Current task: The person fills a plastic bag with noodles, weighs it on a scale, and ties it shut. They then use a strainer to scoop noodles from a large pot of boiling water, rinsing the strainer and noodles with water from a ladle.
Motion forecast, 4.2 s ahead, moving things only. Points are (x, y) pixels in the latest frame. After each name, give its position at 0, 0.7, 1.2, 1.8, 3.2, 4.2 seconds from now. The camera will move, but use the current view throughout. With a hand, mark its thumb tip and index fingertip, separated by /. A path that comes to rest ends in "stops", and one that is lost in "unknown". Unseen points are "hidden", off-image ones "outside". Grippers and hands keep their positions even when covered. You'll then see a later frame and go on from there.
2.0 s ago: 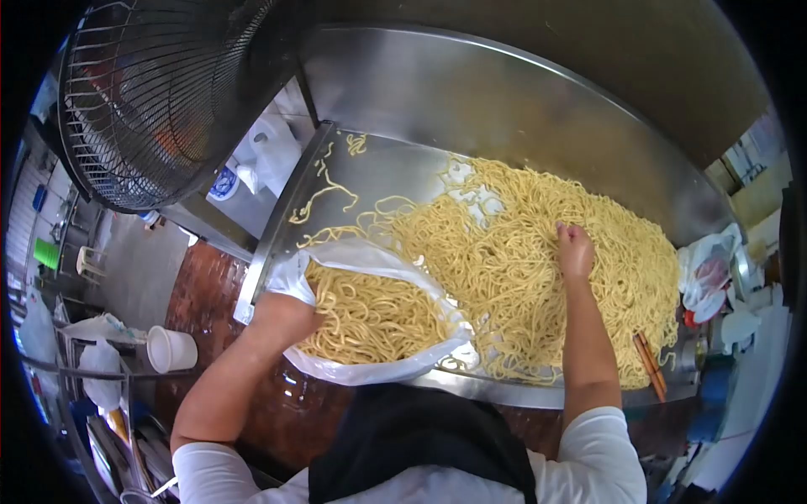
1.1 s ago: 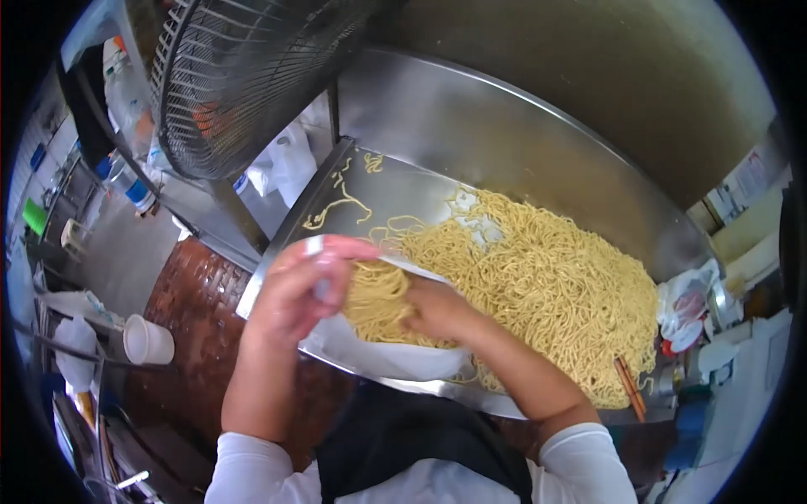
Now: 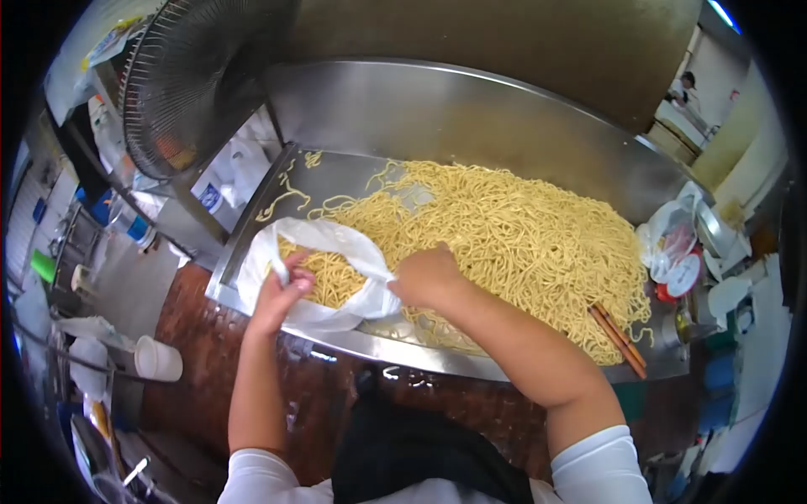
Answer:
white plastic bag of noodles: (322, 275) (350, 263) (577, 251) (733, 224) (722, 218) (722, 218)
pair of long wooden chopsticks: (618, 340) (618, 340) (618, 340) (618, 340) (608, 332) (471, 220)
pile of yellow noodles: (504, 252) (504, 252) (504, 252) (504, 252) (497, 266) (438, 249)
left hand: (307, 278)/(306, 255) (304, 230)/(310, 240) (650, 104)/(654, 143) unknown
right hand: (385, 289)/(412, 280) (482, 314)/(475, 303) (563, 333)/(536, 313) (746, 265)/(735, 251) (627, 351)/(626, 332) (468, 212)/(479, 207)

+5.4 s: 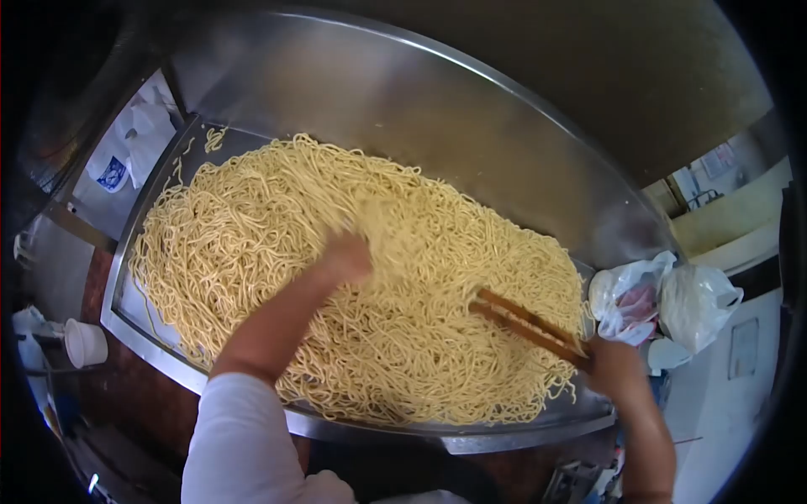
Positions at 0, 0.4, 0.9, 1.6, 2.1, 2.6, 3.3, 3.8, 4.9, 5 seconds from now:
pair of long wooden chopsticks: (532, 329) (518, 370) (602, 387) (624, 384) (608, 372) (629, 379) (541, 387) (551, 400) stops
pile of yellow noodles: (359, 283) (396, 297) (402, 298) (411, 293) (471, 333) (457, 318) stops
left hand: (363, 263)/(355, 246) (350, 207)/(337, 188) (544, 295)/(542, 276) (557, 296)/(543, 273) (632, 325)/(640, 305) (458, 308)/(427, 289) (405, 377)/(385, 351) (614, 377)/(617, 350) (714, 318)/(717, 312) (730, 311)/(734, 293)
right hand: (590, 366)/(593, 355) (557, 419)/(565, 400) (631, 434)/(640, 421) (643, 431)/(649, 423) (613, 403)/(613, 386) (661, 410)/(663, 400) (545, 399)/(548, 383) (688, 374)/(686, 369) (720, 291)/(719, 285) (734, 288)/(732, 286)

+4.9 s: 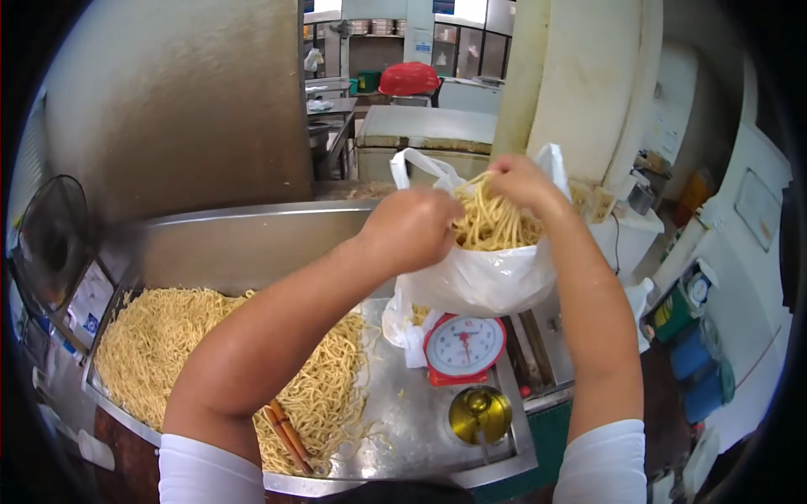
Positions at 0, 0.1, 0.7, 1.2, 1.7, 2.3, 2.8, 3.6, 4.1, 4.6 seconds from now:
white plastic bag of noodles: (485, 249) (485, 249) (485, 249) (476, 249) (467, 249) (472, 259) (474, 258) (474, 258) (474, 258) (467, 261)
left hand: (436, 231)/(456, 216) (478, 186)/(476, 156) (510, 71)/(509, 75) unknown
right hand: (489, 182)/(490, 179) (503, 149)/(503, 151) (502, 156)/(513, 125) unknown

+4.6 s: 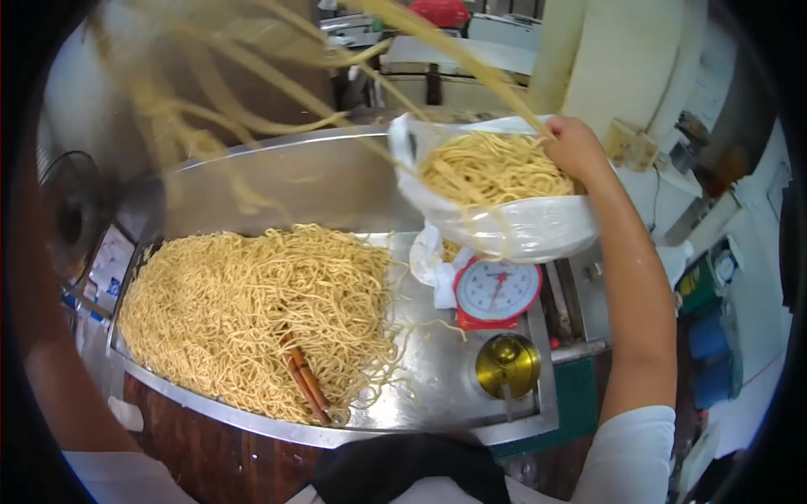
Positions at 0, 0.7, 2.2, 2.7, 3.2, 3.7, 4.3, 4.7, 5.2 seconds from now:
white plastic bag of noodles: (509, 192) (498, 197) (498, 197) (498, 197) (498, 197) (476, 203) (475, 213) stops

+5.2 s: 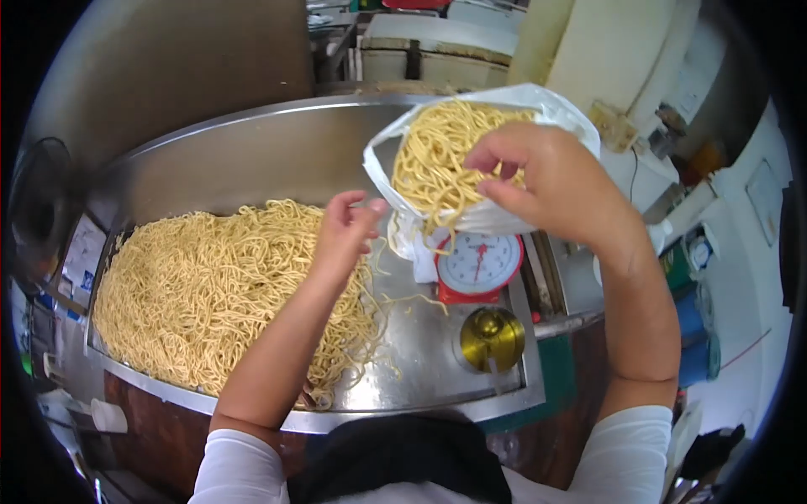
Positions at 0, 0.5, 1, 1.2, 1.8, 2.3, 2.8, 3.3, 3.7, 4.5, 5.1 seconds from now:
white plastic bag of noodles: (473, 161) (490, 144) (522, 139) (511, 148) (500, 147) (505, 151) (522, 141) (522, 162) (498, 182) (484, 165) (480, 117)
left hand: (375, 199)/(366, 196) (388, 113)/(403, 112) (417, 37)/(433, 57) (415, 41)/(434, 61) (455, 183)/(450, 198) (441, 142)/(447, 155) outside/(492, 12) (492, 49)/(486, 71) (537, 128)/(525, 95) (226, 390)/(233, 379) (211, 398)/(231, 367)
right hand: (493, 183)/(482, 162) (442, 176)/(426, 121) (506, 112)/(499, 122) (530, 123)/(534, 121) (529, 102)/(530, 111) (475, 104)/(473, 84) (616, 96)/(622, 109) (619, 118)/(622, 114) (523, 84)/(521, 107) (533, 123)/(534, 123) outside

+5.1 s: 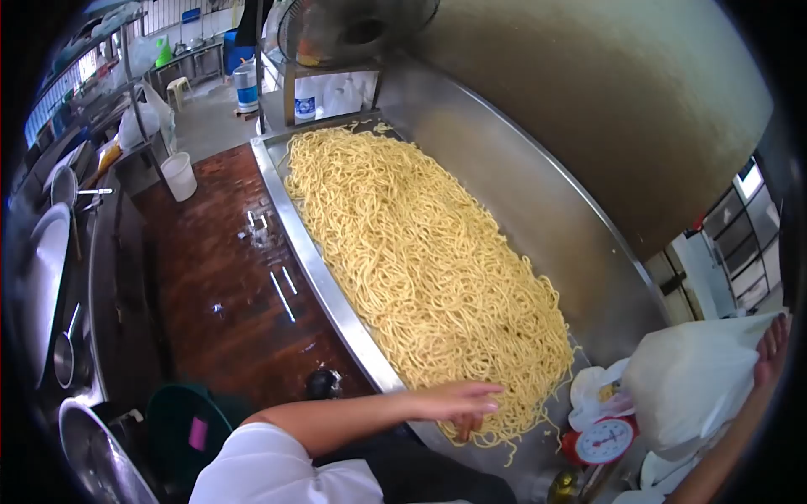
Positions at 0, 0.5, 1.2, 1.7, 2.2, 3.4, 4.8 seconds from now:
white plastic bag of noodles: (694, 384) (401, 287) (354, 284) (361, 294) (351, 307) (393, 294) (387, 293)
left hand: (495, 405)/(501, 387) (374, 301)/(364, 265) (392, 274)/(400, 272) (383, 288)/(392, 258) (369, 316)/(372, 300) (423, 302)/(442, 271) (368, 281)/(382, 270)

